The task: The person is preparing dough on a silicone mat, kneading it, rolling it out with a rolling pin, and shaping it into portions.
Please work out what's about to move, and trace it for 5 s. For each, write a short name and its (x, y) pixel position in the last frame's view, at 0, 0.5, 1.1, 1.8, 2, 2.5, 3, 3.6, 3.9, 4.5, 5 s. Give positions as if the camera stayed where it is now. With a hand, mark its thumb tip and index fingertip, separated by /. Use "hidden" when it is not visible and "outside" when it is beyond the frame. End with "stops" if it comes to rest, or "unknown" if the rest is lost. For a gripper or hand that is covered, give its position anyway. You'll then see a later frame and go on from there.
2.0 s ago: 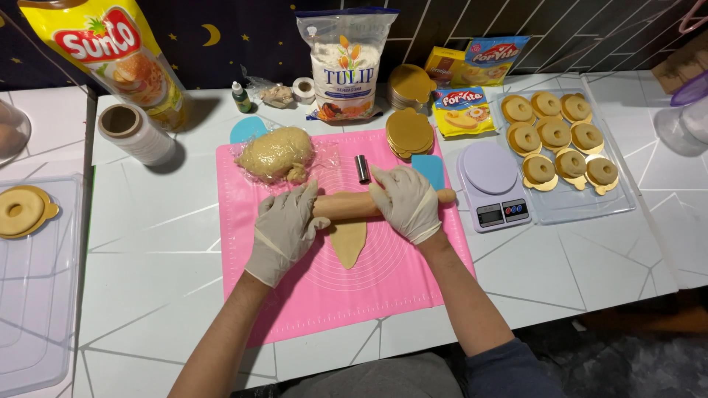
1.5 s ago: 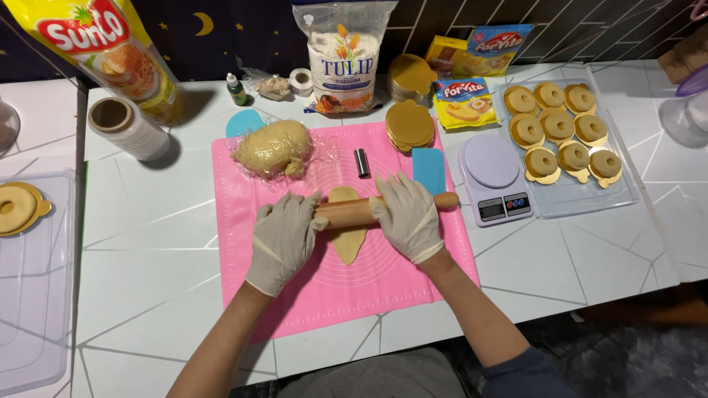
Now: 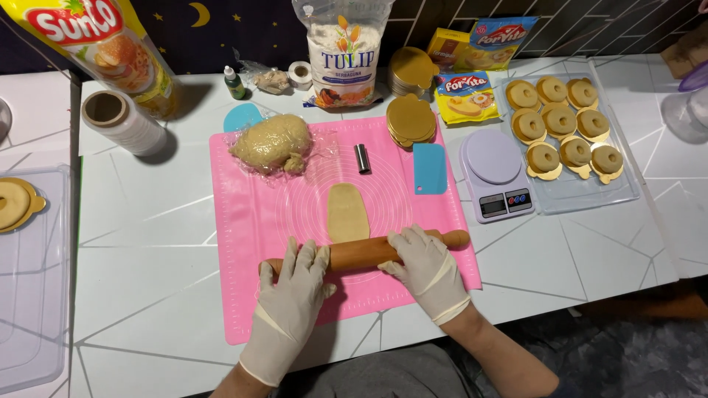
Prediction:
wooden rolling pin: (364, 254) (365, 266) (249, 193) (184, 196) (185, 187) stops
small piece of dough: (347, 220) (347, 220) (347, 220) (347, 220) (348, 225) (347, 229) (358, 218) (336, 199) (358, 189) (360, 216) (340, 204)
left hand: (329, 285)/(320, 250) (356, 300)/(344, 233) (280, 199)/(250, 188) (213, 203)/(165, 206) (232, 182)/(191, 152) (324, 197)/(344, 208) (353, 224)/(353, 218) (325, 186)/(338, 190) (324, 189)/(321, 182) (375, 235)/(374, 220) (325, 206)/(327, 209)
right hand: (380, 265)/(392, 242) (381, 269)/(379, 242) (381, 187)/(373, 174) (352, 201)/(348, 176) (340, 191)/(346, 184) (343, 198)/(344, 191) (347, 194)/(347, 178) (334, 211)/(334, 186) (362, 187)/(357, 175) (357, 189)/(352, 184) (359, 196)/(352, 206)

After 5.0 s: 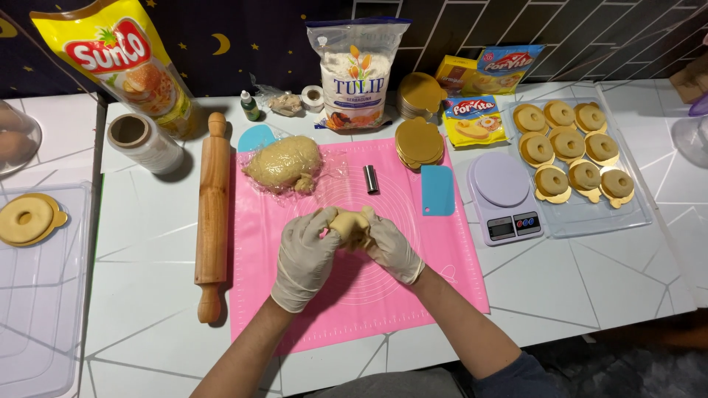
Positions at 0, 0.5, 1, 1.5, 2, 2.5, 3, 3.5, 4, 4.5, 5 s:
small piece of dough: (351, 227) (365, 213) (343, 227) (344, 228) (346, 235) (349, 236) (336, 240) (309, 224) (323, 223) (339, 231) (346, 231)
left hand: (335, 226)/(337, 228) (348, 231)/(338, 226) (348, 232)/(350, 228) (343, 234)/(333, 209) (349, 243)/(351, 218) (371, 245)/(345, 198) (363, 240)/(347, 217) (335, 223)/(325, 213) (338, 232)/(326, 203) (357, 235)/(326, 194) (363, 245)/(339, 206)
right hand: (368, 216)/(361, 226) (384, 197)/(369, 187) (358, 222)/(352, 200) (346, 228)/(338, 219) (339, 240)/(341, 205) (349, 236)/(349, 220) (345, 242)/(347, 235) (341, 241)/(337, 216) (349, 231)/(344, 212) (343, 237)/(344, 209) (351, 232)/(355, 219)

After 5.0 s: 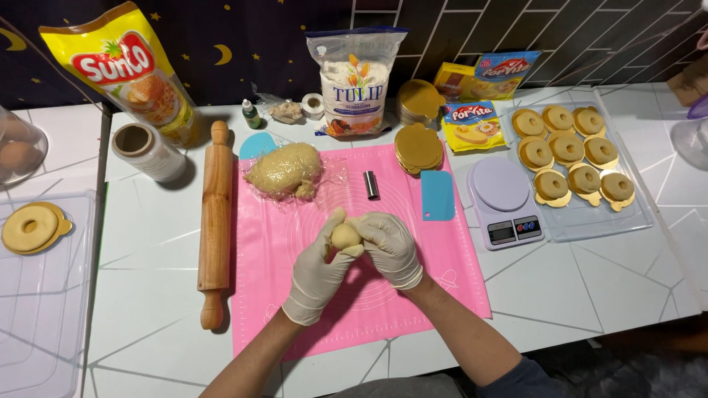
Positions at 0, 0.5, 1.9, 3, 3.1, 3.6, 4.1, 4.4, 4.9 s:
small piece of dough: (345, 237) (335, 242) (340, 220) (335, 224) (335, 225) (332, 219) (331, 217) hidden hidden
left hand: (363, 250)/(339, 211) (362, 249)/(341, 225) (315, 185)/(327, 160) (358, 248)/(356, 176) (341, 222)/(327, 167) (307, 192)/(296, 145) (335, 207)/(319, 149) (328, 204)/(317, 149) (345, 250)/(344, 172)
right hand: (351, 237)/(355, 225) (347, 242)/(348, 240) (342, 202)/(338, 185) (333, 233)/(314, 173) (327, 220)/(311, 161) (343, 205)/(323, 164) (347, 228)/(313, 186) (362, 212)/(355, 196) (351, 219)/(333, 189)

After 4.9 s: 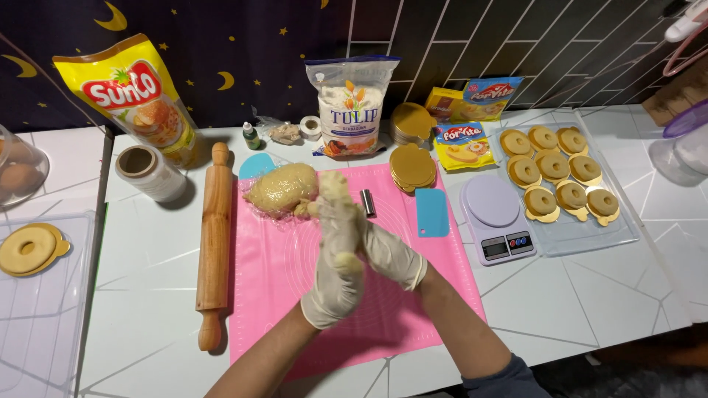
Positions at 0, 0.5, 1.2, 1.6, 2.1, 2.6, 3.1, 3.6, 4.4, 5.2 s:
small piece of dough: hidden hidden (346, 232) (346, 231) (345, 229) (353, 227) (340, 232) (348, 224) (321, 207) hidden
left hand: (348, 264)/(345, 189) (350, 224)/(322, 162) (334, 218)/(329, 165) (313, 210)/(308, 160) (328, 227)/(327, 164) (337, 245)/(351, 176) (301, 203)/(325, 162) (342, 185)/(364, 197) (300, 180)/(325, 165) (325, 233)/(343, 202)
right hand: (351, 234)/(334, 205) (358, 254)/(342, 239) (356, 247)/(330, 192) (356, 278)/(331, 212) (348, 264)/(335, 200) (354, 250)/(340, 190) (333, 260)/(341, 198) (340, 241)/(348, 193) (306, 310)/(339, 306) (368, 222)/(356, 174)

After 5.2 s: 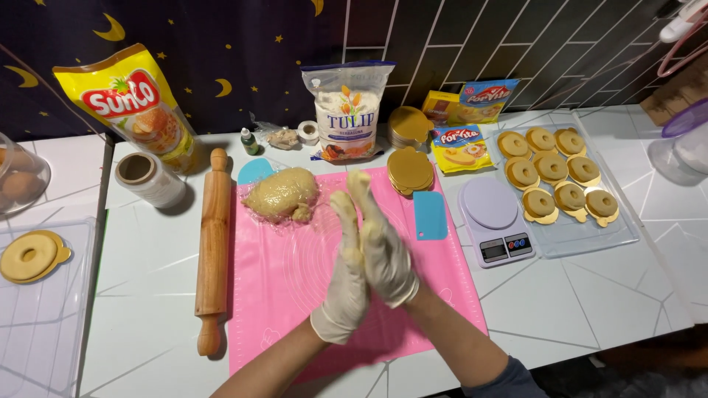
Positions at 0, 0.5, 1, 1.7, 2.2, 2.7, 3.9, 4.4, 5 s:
small piece of dough: hidden hidden (346, 240) (344, 244) (357, 258) (349, 253) (350, 254) (352, 251) (356, 252)
left hand: (322, 237)/(339, 206) (351, 264)/(332, 200) (335, 234)/(319, 198) (282, 228)/(305, 194) (344, 261)/(336, 252) (340, 257)/(340, 243) (328, 260)/(329, 235) (342, 267)/(343, 238) (357, 277)/(353, 241)
right hand: (362, 226)/(351, 179) (343, 223)/(324, 182) (343, 232)/(329, 194) (326, 264)/(330, 228) (346, 287)/(349, 237) (347, 267)/(353, 240) (361, 262)/(349, 244) (368, 256)/(354, 231) (373, 248)/(359, 231)

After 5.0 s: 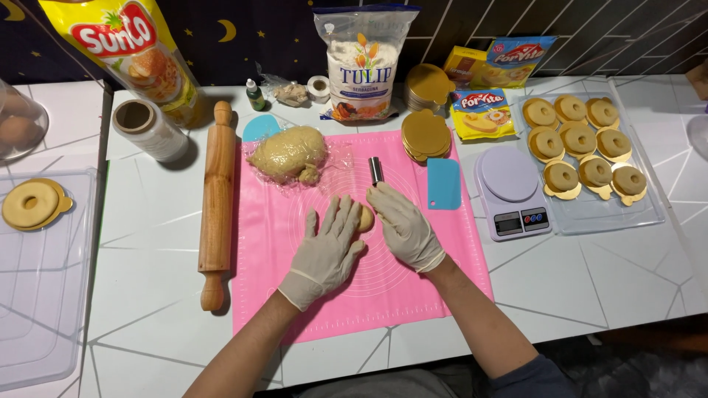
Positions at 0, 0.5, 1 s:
small piece of dough: (363, 218) (347, 220) (344, 218)
left hand: (363, 244)/(360, 207) (340, 235)/(334, 202) (308, 242)/(325, 207)
right hand: (381, 214)/(367, 197) (349, 251)/(344, 216) (340, 245)/(337, 212)

